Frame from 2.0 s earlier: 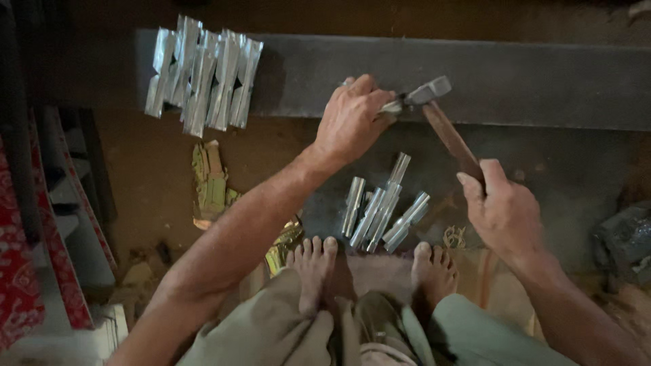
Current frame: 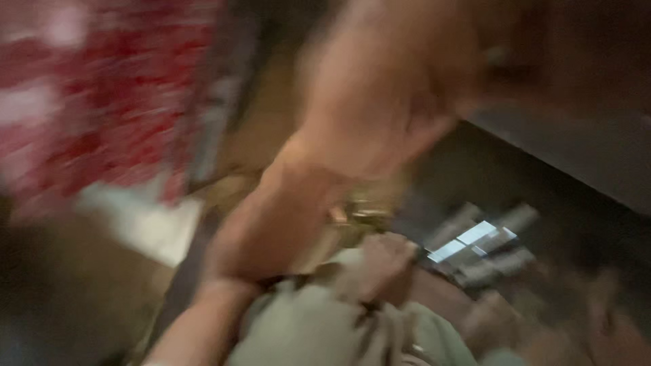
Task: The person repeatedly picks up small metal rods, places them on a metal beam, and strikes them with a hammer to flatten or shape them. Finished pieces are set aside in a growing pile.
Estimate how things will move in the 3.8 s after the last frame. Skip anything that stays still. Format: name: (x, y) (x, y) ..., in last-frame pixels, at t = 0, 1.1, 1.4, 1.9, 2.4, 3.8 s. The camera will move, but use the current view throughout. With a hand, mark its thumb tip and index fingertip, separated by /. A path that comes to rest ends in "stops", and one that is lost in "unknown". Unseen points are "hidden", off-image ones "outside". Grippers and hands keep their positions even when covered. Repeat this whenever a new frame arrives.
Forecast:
folded silver metal strip: hidden (506, 169) (499, 162) (476, 151) (599, 183) hidden
left hand: (513, 63)/(542, 39) (517, 185)/(509, 165) (511, 176)/(505, 156) (497, 163)/(486, 148) (554, 203)/(567, 185) unknown
right hand: (614, 307)/(631, 307) (555, 260)/(544, 252) (572, 252)/(561, 242) (570, 221)/(573, 220) (577, 216)/(573, 213) unknown

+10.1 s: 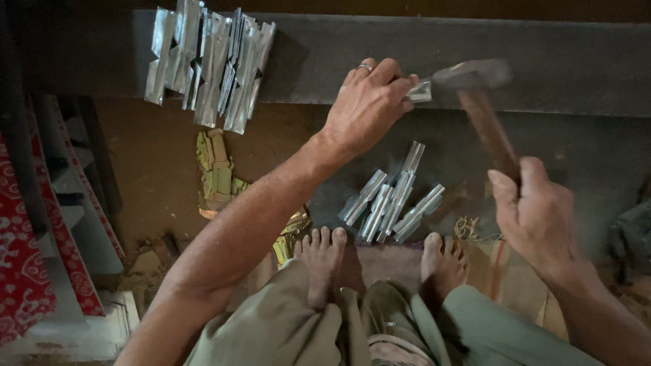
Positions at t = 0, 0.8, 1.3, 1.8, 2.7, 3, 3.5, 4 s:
wooden-handled hammer: (489, 130) (491, 138) (471, 140) (504, 201) (504, 201) (504, 201) (511, 196) (472, 115)
folded silver metal strip: (400, 94) (402, 93) (402, 91) (372, 89) (360, 84) (388, 84) stops
left hand: (406, 109)/(412, 79) (407, 111)/(410, 81) (409, 110)/(410, 80) (357, 82)/(387, 76) (365, 96)/(366, 65) (390, 96)/(394, 67) (393, 101)/(397, 71) (391, 102)/(396, 71)
right hand: (492, 173)/(505, 177) (495, 182)/(490, 195) (490, 167)/(491, 178) (527, 196)/(522, 199) (427, 86)/(447, 80) (497, 133)/(510, 142) (517, 221)/(522, 221) (479, 159)/(496, 156)

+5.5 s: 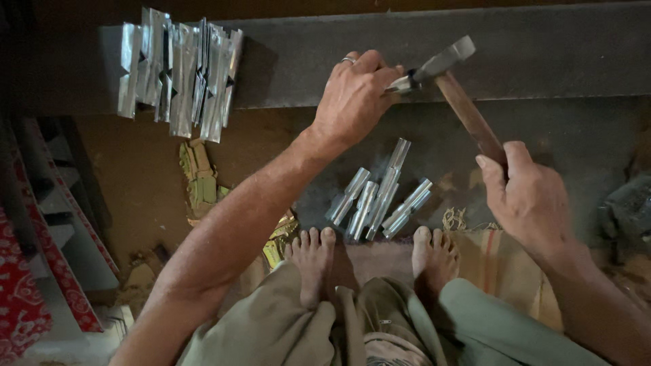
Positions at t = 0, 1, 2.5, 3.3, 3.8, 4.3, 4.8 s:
wooden-handled hammer: (468, 114) (602, 190) (498, 205) (498, 205) (498, 205) (509, 193) (445, 110)
folded silver metal strip: (348, 195) (348, 195) (344, 184) (364, 79) (356, 83) stops
left hand: (394, 101)/(399, 70) (392, 103)/(397, 72) (358, 186)/(348, 176) (371, 93)/(375, 59) (362, 96)/(362, 66) stops
right hand: (488, 163)/(504, 163) (533, 154)/(524, 163) (420, 253)/(424, 238) (524, 117)/(527, 117) (479, 85)/(484, 99) (503, 225)/(516, 225) (456, 153)/(466, 154)

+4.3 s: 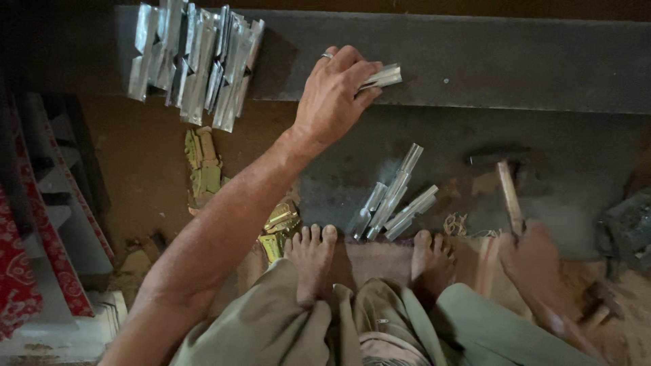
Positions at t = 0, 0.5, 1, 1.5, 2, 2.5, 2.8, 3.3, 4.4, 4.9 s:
wooden-handled hammer: (511, 201) (458, 114) (468, 105) (525, 134) (495, 121) (510, 115) (491, 116) (567, 135) (498, 200) (498, 200)
folded silver metal strip: (370, 80) (368, 80) (365, 80) (417, 80) (417, 84) (418, 84) (416, 84) (420, 83) (348, 78) (345, 82)
left hand: (376, 94)/(377, 66) (376, 92)/(376, 64) (374, 93)/(375, 63) (426, 97)/(428, 68) (425, 98)/(427, 69) (422, 100)/(427, 70) (419, 101)/(426, 71) (421, 102)/(428, 73) (351, 97)/(352, 62) (350, 97)/(352, 64)
right hand: (503, 233)/(515, 234) (466, 157)/(475, 159) (475, 148)/(483, 150) (523, 174)/(532, 182) (504, 163)/(514, 167) (510, 157)/(520, 164) (502, 165)/(517, 169) (550, 165)/(548, 167) (495, 149)/(486, 149) (433, 86)/(433, 78)

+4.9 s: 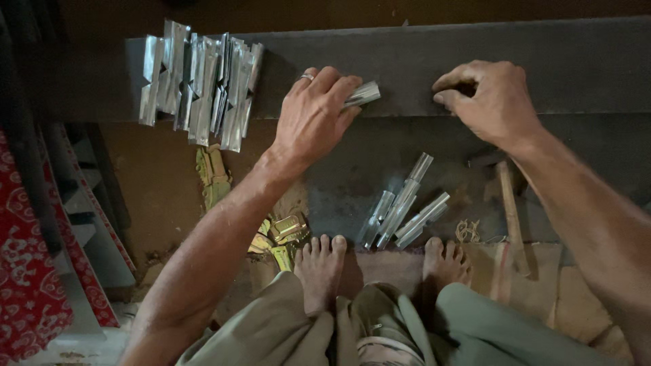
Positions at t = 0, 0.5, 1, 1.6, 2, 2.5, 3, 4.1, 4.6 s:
wooden-handled hammer: (510, 205) (510, 205) (511, 201) (448, 127) (522, 116) (528, 127) (523, 127) (567, 148) (512, 176)
folded silver metal strip: (349, 99) (363, 99) (366, 98) (365, 99) (379, 91) (413, 97) (413, 98) (415, 96) (240, 40)
left hand: (355, 112)/(355, 81) (370, 111)/(369, 84) (372, 110)/(371, 84) (370, 111)/(371, 83) (386, 106)/(386, 79) (419, 111)/(423, 81) (419, 112)/(423, 83) (418, 114)/(421, 85) (255, 60)/(244, 31)
right hand: (438, 97)/(438, 89) (523, 149)/(516, 137) (517, 223)/(525, 221) (458, 159)/(472, 153) (520, 162)/(523, 161) (533, 176)/(542, 172) (521, 169)/(535, 162) (543, 180)/(537, 194) (504, 192)/(499, 207)

